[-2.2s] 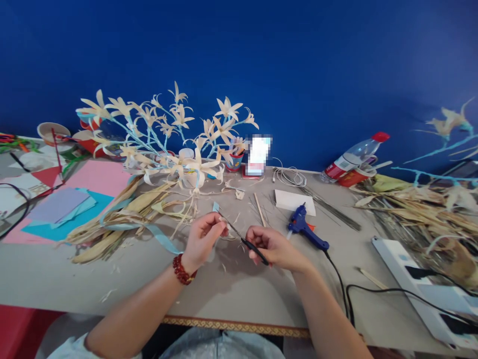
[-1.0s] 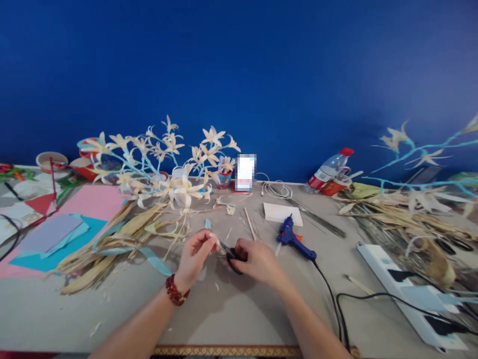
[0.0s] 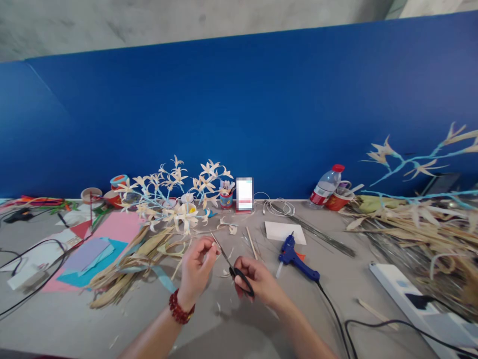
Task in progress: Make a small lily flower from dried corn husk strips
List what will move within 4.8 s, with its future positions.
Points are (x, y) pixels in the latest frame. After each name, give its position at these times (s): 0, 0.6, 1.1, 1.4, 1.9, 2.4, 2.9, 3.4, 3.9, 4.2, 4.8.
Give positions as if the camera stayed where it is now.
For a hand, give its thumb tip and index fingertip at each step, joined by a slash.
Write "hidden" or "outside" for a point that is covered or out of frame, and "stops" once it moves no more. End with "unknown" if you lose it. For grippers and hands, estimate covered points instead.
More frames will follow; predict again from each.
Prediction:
black-handled scissors: (234, 271) (230, 265) (228, 264) (229, 263) (253, 248) (261, 253) (248, 256) (209, 309) (197, 288) stops
small corn husk petal piece: (216, 248) (216, 247) (216, 247) (216, 247) (226, 247) hidden hidden hidden hidden hidden hidden
light blue ribbon: (164, 277) (164, 277) (164, 277) (164, 277) (164, 277) (164, 277) (164, 277) (206, 273) (191, 278) (191, 278) (177, 313)
wide pale yellow corn husk strip: hidden hidden hidden hidden hidden hidden hidden hidden hidden (179, 257) (171, 277)
left hand: (214, 245)/(218, 253) (215, 246)/(218, 251) (216, 246)/(219, 253) (215, 246)/(218, 253) (225, 244)/(227, 251) (232, 228)/(230, 222) (208, 251)/(210, 256) (190, 284)/(201, 282) (175, 258)/(182, 253) (170, 261)/(182, 250) (171, 270)/(178, 258)
right hand: (235, 279)/(239, 278) (233, 277)/(239, 278) (234, 279)/(239, 279) (233, 278)/(239, 278) (260, 258)/(257, 257) (258, 251)/(260, 253) (248, 254)/(256, 258) (240, 322)/(241, 316) (228, 299)/(228, 295) (228, 300)/(227, 305) (227, 299)/(227, 309)

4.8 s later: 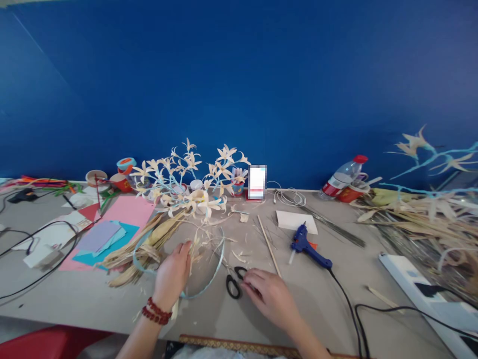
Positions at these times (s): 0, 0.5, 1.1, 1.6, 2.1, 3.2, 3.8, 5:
light blue ribbon: (196, 294) (196, 291) (203, 279) stops
wide pale yellow corn husk strip: (190, 261) (186, 272) (229, 266) (233, 262) (235, 264) (194, 252) (207, 242) (207, 242)
thin corn husk strip: hidden hidden hidden hidden hidden (328, 251) (268, 265) (256, 262)
left hand: (188, 254)/(193, 244) (188, 249)/(189, 239) (226, 254)/(226, 238) (231, 262)/(227, 266) (233, 267)/(228, 272) (191, 244)/(192, 247) (264, 280)/(267, 272) (249, 267)/(251, 273)
right hand: (246, 283)/(245, 292) (238, 285)/(233, 289) (228, 266)/(234, 274) (233, 271)/(236, 274) (238, 272)/(240, 280) (330, 258)/(329, 269) (273, 271)/(274, 274) (259, 278)/(260, 285)

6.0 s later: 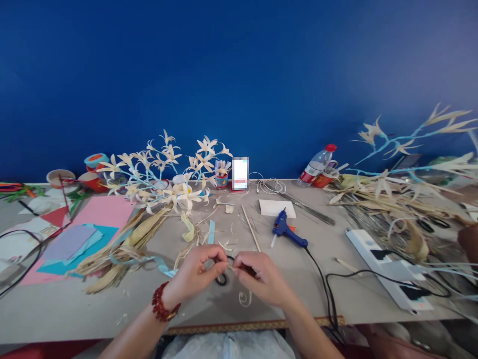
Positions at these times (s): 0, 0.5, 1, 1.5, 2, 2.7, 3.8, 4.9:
thin corn husk strip: (236, 273) (239, 267) (239, 257) (240, 262) (239, 265) (243, 262) (245, 255) (243, 251)
left hand: (230, 263)/(228, 272) (185, 246)/(188, 246) (233, 262)/(235, 268) (234, 272)/(233, 280) (231, 275)/(227, 282) (232, 269)/(234, 272) (227, 267)/(227, 273) (219, 262)/(215, 268)
right hand: (235, 271)/(239, 280) (245, 248)/(245, 257) (242, 252)/(242, 255) (248, 253)/(253, 255) (250, 252)/(253, 256) (249, 245)/(260, 269) (255, 239)/(263, 253) (253, 239)/(260, 254)

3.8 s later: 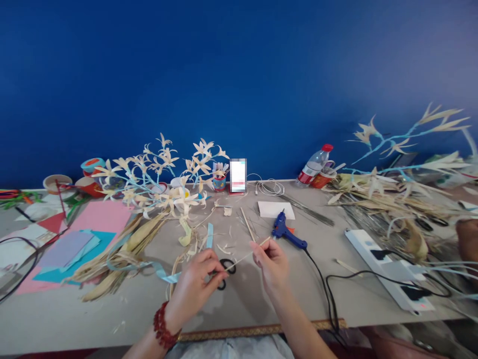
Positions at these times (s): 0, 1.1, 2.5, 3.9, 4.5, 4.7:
thin corn husk strip: (243, 258) (241, 254) (227, 260) (222, 259) stops
left hand: (225, 271)/(225, 277) (217, 266)/(213, 273) (217, 268)/(228, 265) (217, 256)/(217, 256) (219, 256)/(219, 251) (217, 255)/(217, 249)
right hand: (253, 242)/(262, 256) (250, 242)/(258, 257) (231, 257)/(233, 266) (229, 258)/(226, 256) (230, 258)/(221, 253) (230, 262)/(220, 253)

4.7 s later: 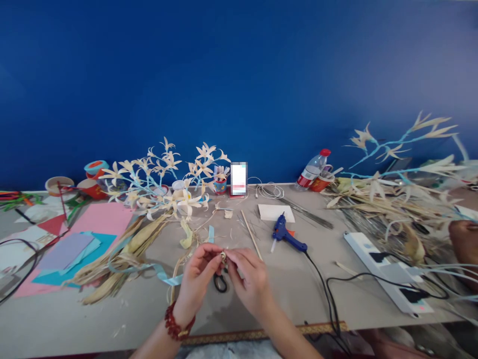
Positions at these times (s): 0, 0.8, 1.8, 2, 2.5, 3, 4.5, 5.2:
thin corn husk strip: (224, 256) (225, 258) (229, 248) (231, 250) (233, 250) (236, 249) (220, 259) (225, 260)
left hand: (220, 256)/(220, 251) (221, 265)/(223, 252) (218, 263)/(219, 253) (218, 265)/(222, 255) (218, 262)/(222, 264) stops
right hand: (232, 263)/(223, 254) (229, 254)/(227, 260) (243, 236)/(240, 243) (242, 237)/(241, 243) (245, 236)/(245, 243) (251, 234)/(252, 241) (226, 264)/(225, 262) (231, 257)/(232, 253)

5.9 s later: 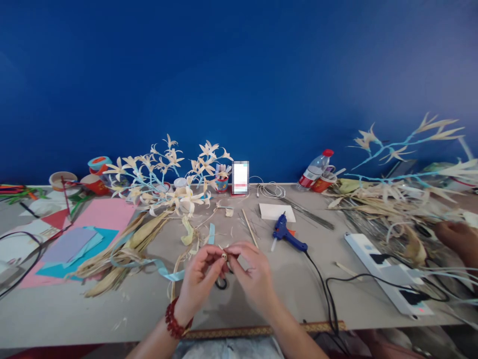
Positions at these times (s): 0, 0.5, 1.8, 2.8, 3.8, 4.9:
left hand: (222, 258)/(224, 256) (222, 256)/(220, 255) (228, 262)/(227, 264) (222, 260)/(228, 262) (226, 268)/(234, 264) (220, 263)/(224, 258)
right hand: (232, 256)/(225, 255) (230, 260)/(221, 254) (235, 249)/(234, 254) (231, 258)/(229, 260) (231, 262)/(234, 267) (234, 257)/(237, 263)

